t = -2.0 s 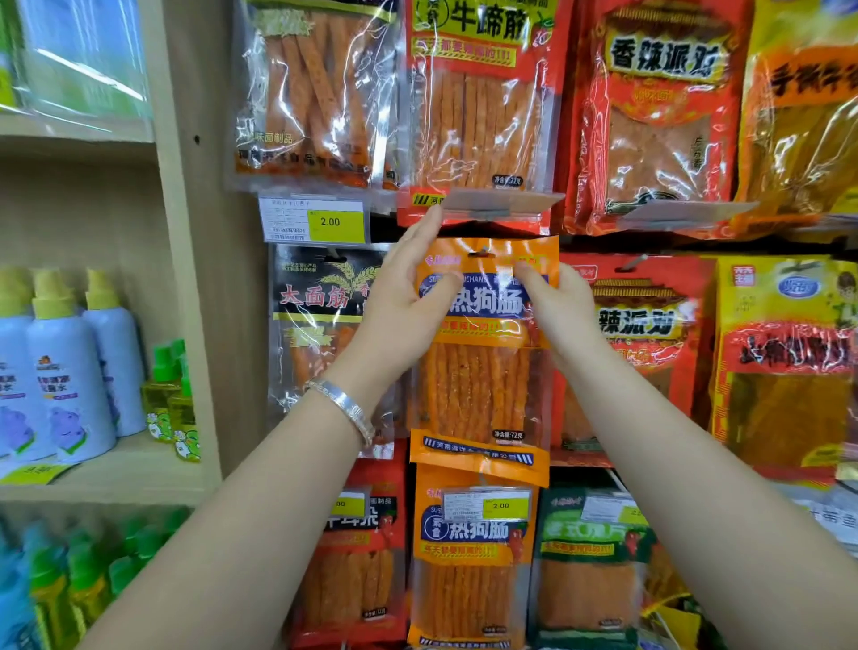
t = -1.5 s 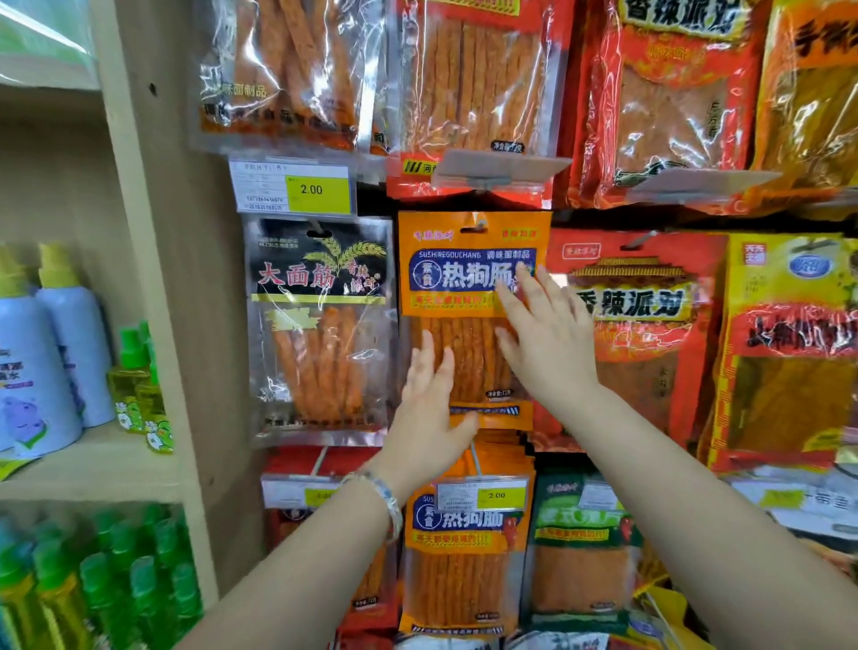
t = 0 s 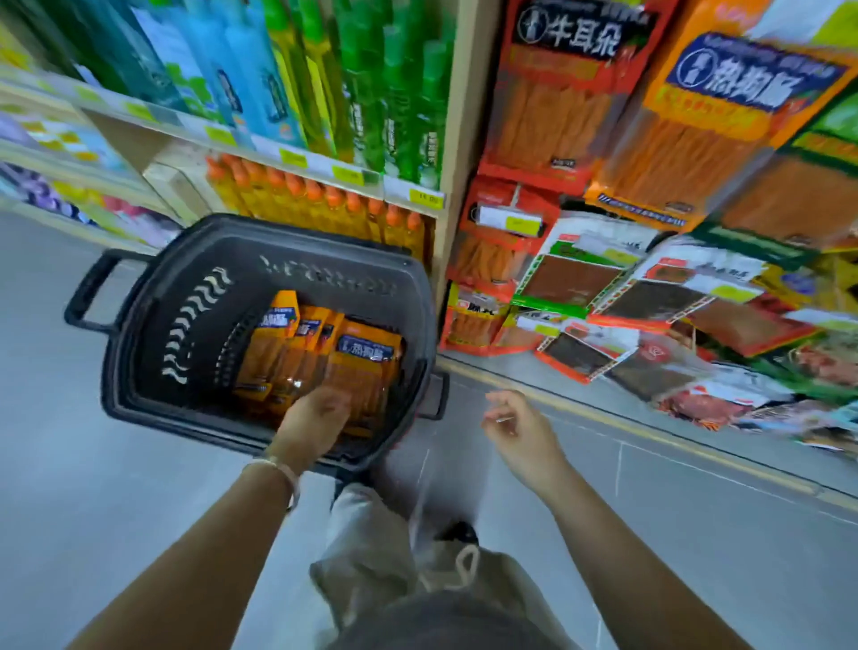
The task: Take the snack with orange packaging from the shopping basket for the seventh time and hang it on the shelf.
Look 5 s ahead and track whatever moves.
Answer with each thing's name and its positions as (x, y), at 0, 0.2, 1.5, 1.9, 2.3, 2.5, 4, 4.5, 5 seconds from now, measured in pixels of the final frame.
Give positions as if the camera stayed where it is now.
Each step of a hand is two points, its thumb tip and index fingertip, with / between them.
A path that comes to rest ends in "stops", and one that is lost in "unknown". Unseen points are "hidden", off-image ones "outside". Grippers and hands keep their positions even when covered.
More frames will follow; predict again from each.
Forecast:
orange snack packet: (359, 375) (359, 375) (302, 356) (283, 345) (244, 342) (245, 337) (544, 128) outside outside
orange snack packet: (304, 357) (304, 357) hidden hidden (303, 358) (301, 360) (784, 230) outside outside
left hand: (348, 404)/(349, 402) (291, 403)/(294, 409) (243, 360)/(249, 366) (262, 321)/(263, 334) (235, 328)/(226, 338) (233, 321)/(229, 332) (558, 2)/(557, 36) outside outside
right hand: (483, 423)/(480, 402) (396, 420)/(398, 402) (310, 337)/(311, 342) (310, 333)/(308, 338) (319, 355)/(325, 363) (308, 355)/(316, 363) outside/(821, 200) unknown

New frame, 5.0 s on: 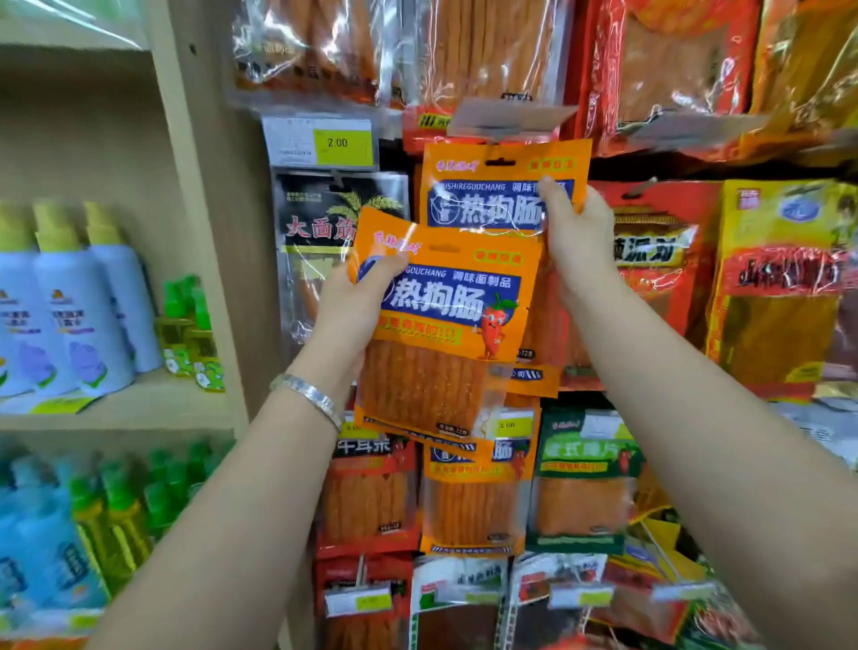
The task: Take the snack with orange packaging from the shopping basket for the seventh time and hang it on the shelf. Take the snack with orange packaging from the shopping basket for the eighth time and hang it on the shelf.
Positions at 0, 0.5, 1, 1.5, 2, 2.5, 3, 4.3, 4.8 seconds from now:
orange snack packet: (440, 332) (438, 321) (429, 327) (501, 294) (497, 277) (482, 265) (472, 254) hidden hidden
orange snack packet: (507, 261) (505, 271) (489, 260) (457, 178) hidden hidden hidden hidden hidden
left hand: (407, 254)/(400, 264) (410, 241)/(406, 253) (390, 248)/(383, 264) (431, 243)/(403, 204) (468, 203)/(458, 128) (487, 356)/(458, 305) (479, 333)/(449, 293) outside outside
right hand: (544, 179)/(540, 192) (535, 188)/(531, 207) (516, 212)/(541, 189) (530, 198)/(531, 205) (531, 178)/(533, 188) (515, 308)/(509, 257) (511, 293)/(491, 240) outside outside

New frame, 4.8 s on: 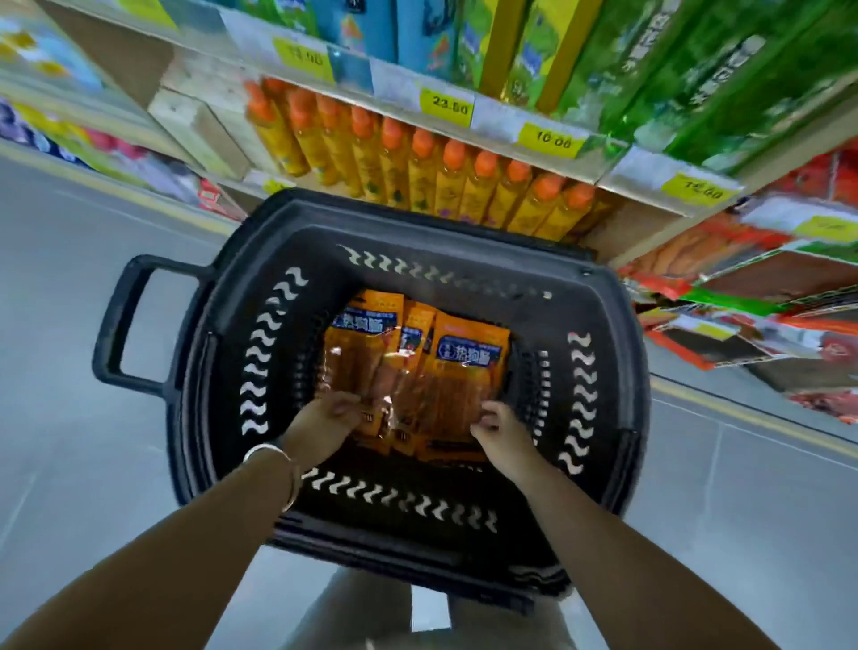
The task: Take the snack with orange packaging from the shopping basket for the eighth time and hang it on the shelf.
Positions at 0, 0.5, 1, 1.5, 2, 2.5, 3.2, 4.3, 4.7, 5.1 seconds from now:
orange snack packet: (453, 386) (453, 386) (448, 387) (462, 388) (342, 381) (349, 372) (442, 374) hidden hidden hidden
orange snack packet: (402, 369) (402, 369) (402, 369) (402, 369) (433, 379) (430, 378) (622, 405) hidden hidden hidden
left hand: (353, 415)/(358, 407) (363, 404)/(366, 405) (361, 391)/(367, 397) (382, 381)/(381, 384) (336, 362)/(333, 377) (328, 343)/(332, 365) (426, 342)/(427, 372) unknown
right hand: (469, 420)/(476, 403) (472, 399)/(471, 397) (453, 383)/(468, 388) (464, 389)/(482, 376) (455, 370)/(454, 375) (432, 355)/(441, 370) (669, 423)/(657, 403) unknown

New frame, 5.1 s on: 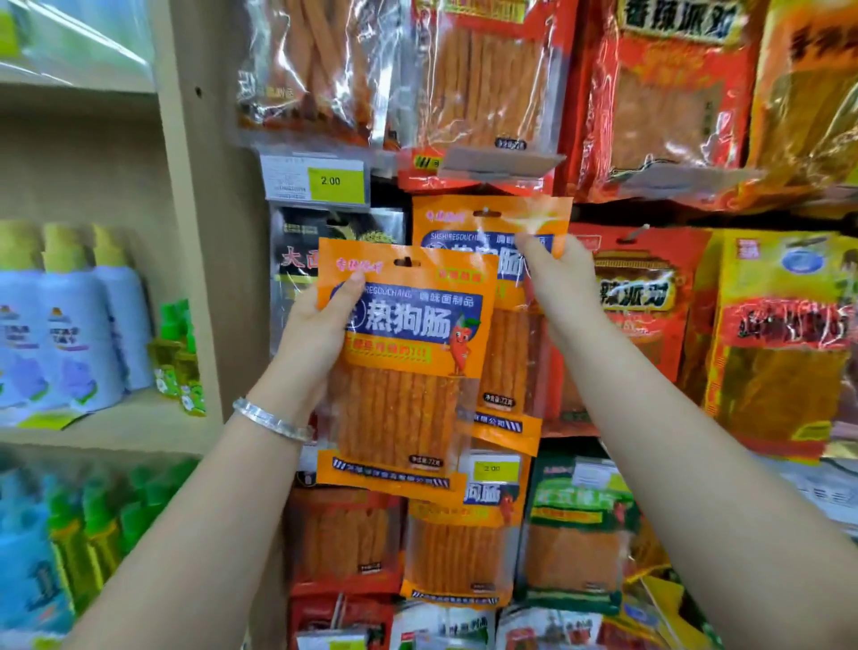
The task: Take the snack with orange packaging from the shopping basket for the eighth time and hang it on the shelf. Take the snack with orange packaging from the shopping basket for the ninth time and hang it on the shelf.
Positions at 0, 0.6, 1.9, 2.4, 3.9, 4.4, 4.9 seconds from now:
orange snack packet: (402, 369) (402, 359) (485, 324) (475, 301) hidden hidden hidden
orange snack packet: (491, 319) (476, 303) hidden hidden hidden hidden hidden
left hand: (361, 271)/(376, 276) (367, 268)/(375, 276) (459, 248)/(434, 174) (464, 395)/(444, 337) outside outside outside
right hand: (520, 233)/(521, 249) (495, 249)/(513, 222) (520, 225)/(522, 254) (509, 324)/(512, 277) outside outside outside

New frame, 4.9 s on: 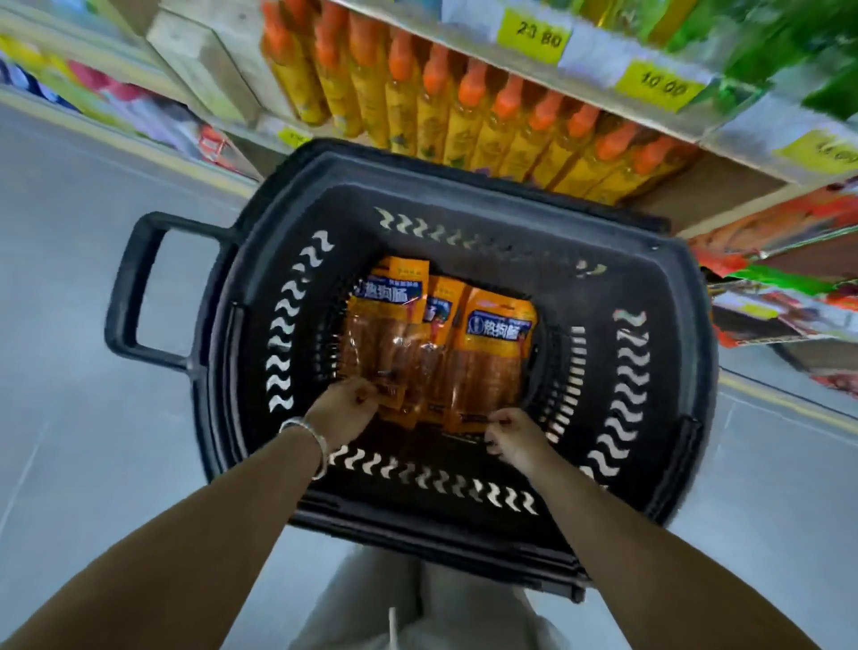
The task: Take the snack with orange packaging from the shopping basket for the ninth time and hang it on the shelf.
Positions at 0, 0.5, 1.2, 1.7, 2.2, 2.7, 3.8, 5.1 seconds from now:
orange snack packet: (385, 332) (384, 332) (393, 342) (343, 330) (365, 344) (515, 333) hidden hidden
orange snack packet: (432, 348) (432, 348) (418, 347) (408, 346) (473, 349) (698, 386) hidden hidden
left hand: (374, 399)/(382, 402) (344, 360)/(355, 372) (374, 334)/(377, 339) (343, 332)/(340, 334) (353, 313)/(353, 339) (513, 302)/(518, 295) unknown
right hand: (487, 424)/(485, 420) (403, 336)/(410, 344) (439, 352)/(431, 354) (426, 343)/(439, 340) (486, 365)/(482, 350) (764, 397)/(734, 382) unknown

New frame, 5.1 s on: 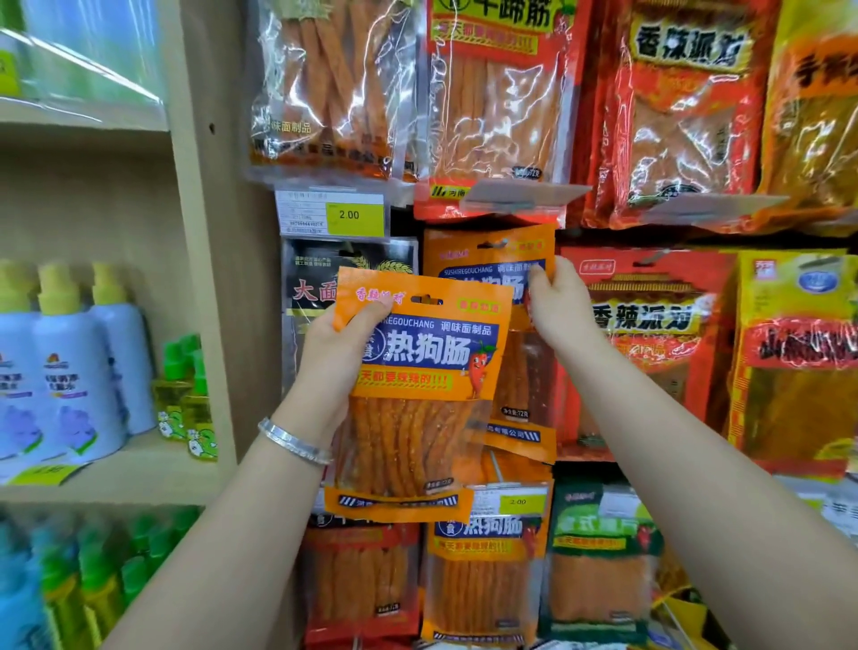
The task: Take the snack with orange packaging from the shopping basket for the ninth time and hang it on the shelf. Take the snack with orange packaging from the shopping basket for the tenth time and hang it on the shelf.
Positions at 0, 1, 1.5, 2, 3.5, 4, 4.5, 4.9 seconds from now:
orange snack packet: (413, 395) (511, 345) (506, 346) (487, 330) hidden hidden hidden hidden
left hand: (390, 295)/(384, 306) (473, 265)/(443, 203) (495, 298)/(462, 231) (500, 402)/(471, 336) unknown
right hand: (536, 262)/(526, 266) (564, 236)/(557, 250) (556, 247)/(560, 259) (524, 360)/(528, 312) outside outside outside outside

